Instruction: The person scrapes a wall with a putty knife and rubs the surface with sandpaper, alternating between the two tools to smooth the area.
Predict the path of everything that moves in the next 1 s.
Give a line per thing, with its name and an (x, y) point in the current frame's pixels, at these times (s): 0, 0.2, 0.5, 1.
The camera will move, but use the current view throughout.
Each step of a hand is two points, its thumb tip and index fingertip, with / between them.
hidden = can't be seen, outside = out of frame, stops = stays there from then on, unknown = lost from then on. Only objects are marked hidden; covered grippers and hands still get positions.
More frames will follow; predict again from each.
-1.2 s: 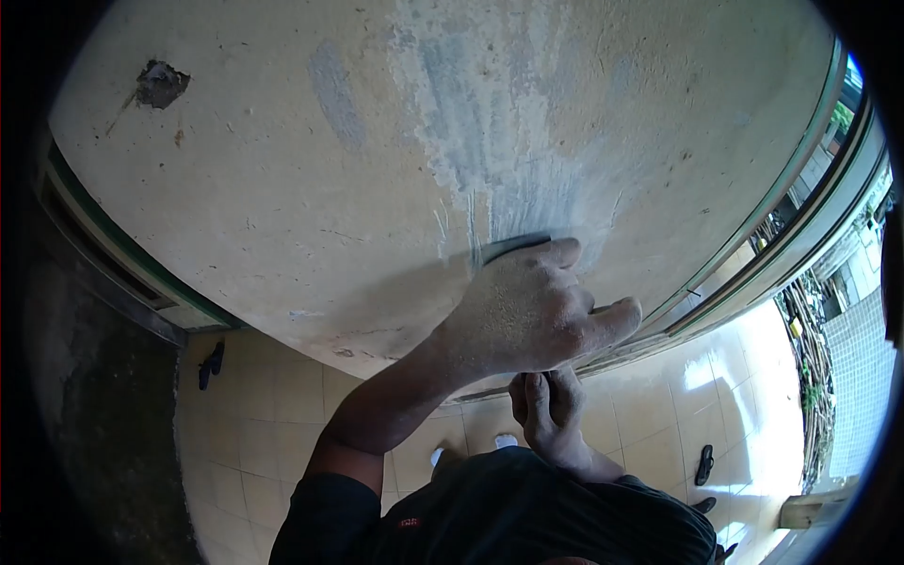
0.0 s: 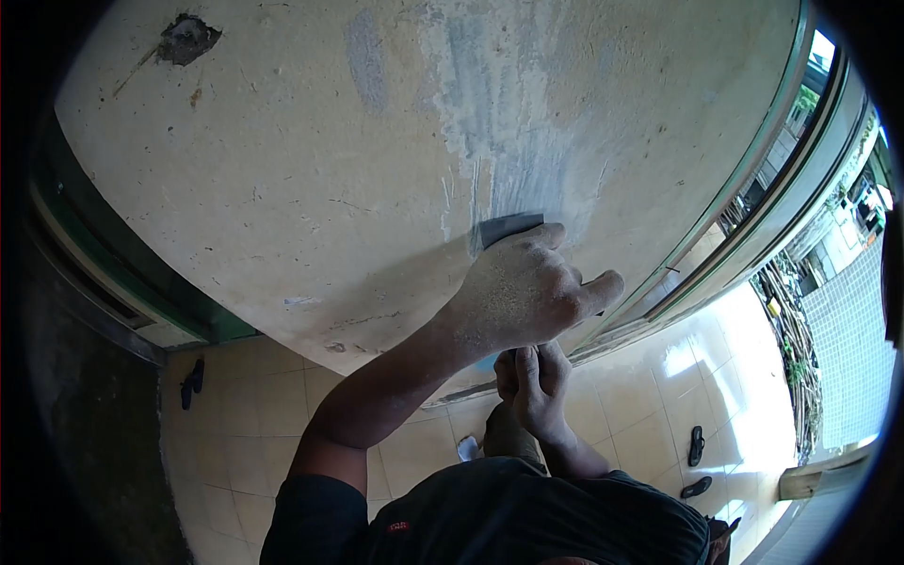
metal putty knife: (510, 229) (510, 230) (504, 240) (512, 207)
right hand: (525, 344)/(509, 348) (524, 337)/(506, 341) (521, 352)/(502, 347) (518, 329)/(500, 332)

